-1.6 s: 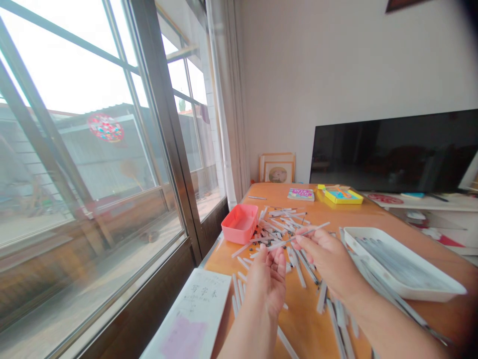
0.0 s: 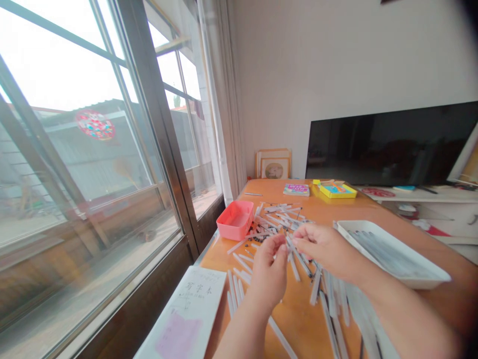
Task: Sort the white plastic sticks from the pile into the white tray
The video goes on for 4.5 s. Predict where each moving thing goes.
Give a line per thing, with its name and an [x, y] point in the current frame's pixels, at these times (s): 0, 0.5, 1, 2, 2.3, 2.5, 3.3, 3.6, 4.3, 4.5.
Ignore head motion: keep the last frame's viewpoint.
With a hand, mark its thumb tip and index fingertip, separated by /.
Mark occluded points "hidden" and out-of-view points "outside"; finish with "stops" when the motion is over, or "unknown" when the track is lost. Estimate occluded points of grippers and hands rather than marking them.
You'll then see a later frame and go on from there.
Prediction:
translucent white pen barrel: [282, 250] [268, 247] [264, 257] [262, 257] [265, 261] [275, 262] [308, 259] [308, 261] [309, 262] [311, 264]
small pen tip: hidden hidden hidden hidden [278, 234] [287, 232] [311, 250] [311, 253] [313, 254] [314, 256]
left hand: [288, 245]/[289, 240] [270, 238]/[271, 236] [265, 235]/[264, 236] [262, 237]/[264, 237] [265, 239]/[267, 238] [279, 244]/[280, 242] [312, 259]/[318, 267] [313, 262]/[318, 270] [314, 262]/[320, 277] [315, 263]/[321, 279]
right hand: [296, 243]/[297, 247] [292, 249]/[289, 251] [289, 257]/[286, 254] [281, 241]/[282, 242] [281, 241]/[280, 241] [289, 237]/[288, 236] [319, 251]/[314, 253] [319, 255]/[314, 257] [320, 256]/[316, 259] [317, 255]/[319, 263]

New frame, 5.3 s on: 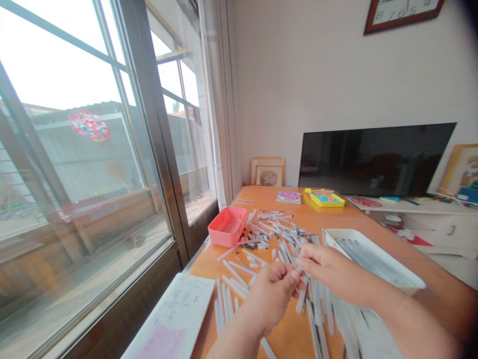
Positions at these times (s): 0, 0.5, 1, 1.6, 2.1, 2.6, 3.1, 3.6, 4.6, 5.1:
translucent white pen barrel: [297, 273] [297, 274] [296, 273] [297, 273] [295, 270] [289, 262] [244, 250] [246, 252] [258, 256] [268, 259]
small pen tip: [300, 264] [300, 265] [299, 265] [300, 265] [298, 263] [293, 255] [236, 231] [235, 234] [239, 240] hidden
translucent pen cap: hidden hidden hidden hidden hidden hidden [270, 273] [270, 273] [285, 276] [286, 272]
left hand: [302, 271]/[305, 289] [302, 273]/[304, 287] [303, 272]/[305, 287] [300, 272]/[304, 287] [297, 270]/[302, 282] [294, 268]/[294, 275] [248, 240]/[246, 244] [245, 241]/[245, 245] [254, 245]/[250, 250] [265, 247]/[262, 253]
right hand: [298, 260]/[309, 273] [298, 260]/[311, 275] [297, 257]/[310, 274] [299, 258]/[306, 275] [298, 254]/[307, 268] [298, 245]/[307, 261] [293, 265]/[291, 268] [279, 262]/[275, 262] [287, 278]/[288, 280] [291, 274]/[289, 277]

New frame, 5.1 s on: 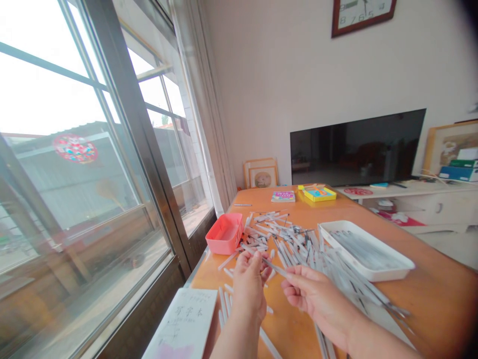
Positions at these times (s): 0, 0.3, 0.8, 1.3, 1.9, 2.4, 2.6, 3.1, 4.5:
translucent white pen barrel: [266, 262] [270, 263] [272, 262] [274, 262] [280, 266] [355, 246] [355, 247] [352, 246] hidden
left hand: [261, 251]/[259, 256] [264, 252]/[263, 259] [266, 253]/[265, 259] [266, 253]/[266, 258] [273, 256]/[272, 254] [255, 251]/[251, 251] [253, 251]/[248, 251] [246, 251]/[242, 252] [251, 253]/[249, 253]
right hand: [287, 274]/[287, 277] [290, 270]/[291, 275] [293, 269]/[294, 273] [293, 268]/[293, 274] [291, 273]/[295, 285] [361, 249]/[364, 252] [364, 253]/[367, 257] [362, 248]/[365, 246] [299, 264]/[301, 264]

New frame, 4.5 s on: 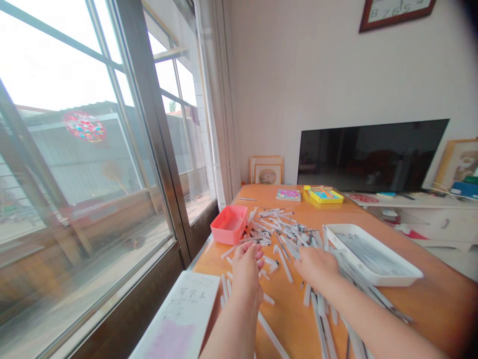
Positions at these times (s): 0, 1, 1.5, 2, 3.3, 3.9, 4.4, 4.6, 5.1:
translucent white pen barrel: hidden [287, 263] [283, 253] [269, 242] [267, 242] [276, 243] [296, 251] stops
thin pen refill: hidden hidden hidden hidden [275, 260] [295, 230] [318, 208] [316, 208] [310, 210]
left hand: [257, 244]/[254, 244] [266, 249]/[260, 247] [278, 256]/[271, 258] [273, 248]/[272, 255] [272, 246]/[272, 250] [279, 249]/[279, 254] [295, 262]/[295, 266] stops
right hand: [303, 260]/[304, 261] [284, 257]/[288, 264] [295, 248]/[295, 250] [292, 249]/[293, 255] [286, 271]/[289, 274] [294, 247]/[297, 250] [310, 225]/[312, 227] [308, 226]/[310, 229] [304, 231]/[306, 236]

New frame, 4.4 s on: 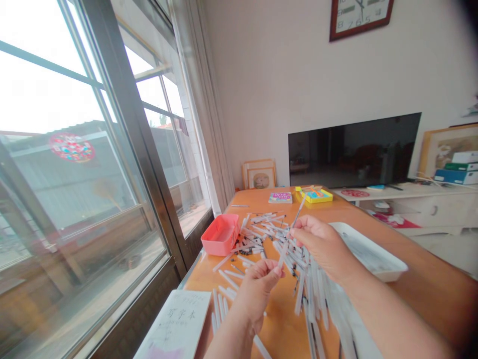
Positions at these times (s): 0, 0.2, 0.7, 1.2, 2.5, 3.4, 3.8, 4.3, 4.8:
translucent white pen barrel: [282, 258] [282, 257] [281, 257] [278, 258] [237, 248] [274, 260] [279, 261] stops
thin pen refill: [298, 213] [296, 214] [291, 216] [282, 240] hidden hidden hidden hidden hidden
small pen tip: hidden hidden hidden hidden [268, 266] [284, 242] [287, 245] [287, 249] [287, 252]
left hand: [281, 270]/[282, 274] [281, 270]/[282, 273] [281, 268]/[282, 272] [280, 267]/[281, 273] [242, 261]/[243, 254] [277, 275]/[278, 271] [279, 276]/[280, 274] stops
right hand: [292, 231]/[295, 233] [290, 233]/[293, 235] [287, 237]/[291, 242] [287, 238]/[282, 236] [274, 270]/[268, 271] [294, 246]/[287, 244] [293, 245]/[288, 246] [291, 249]/[288, 251] [291, 251]/[287, 253]

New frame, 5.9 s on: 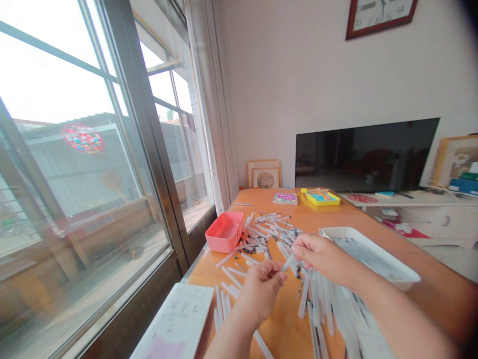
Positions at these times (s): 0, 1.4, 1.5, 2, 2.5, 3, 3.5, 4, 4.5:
translucent white pen barrel: [287, 264] [286, 264] [286, 264] [286, 263] [286, 263] [285, 264] [246, 249] [239, 253] hidden
small pen tip: [294, 252] [292, 252] [291, 252] [290, 250] [289, 250] [288, 253] [241, 232] [227, 236] hidden
translucent pen cap: hidden hidden hidden hidden hidden hidden [268, 278] [268, 278] [277, 284]
left hand: [289, 276]/[289, 279] [291, 276]/[289, 278] [291, 277]/[289, 278] [290, 275]/[290, 281] [290, 275]/[290, 283] [292, 277]/[287, 284] [253, 249]/[252, 252] [244, 249]/[242, 251] unknown
right hand: [292, 247]/[299, 258] [292, 245]/[292, 254] [291, 245]/[295, 256] [290, 245]/[292, 255] [287, 243]/[292, 256] [285, 245]/[297, 259] [293, 245]/[296, 256] [277, 274]/[269, 277] [287, 280]/[278, 279]

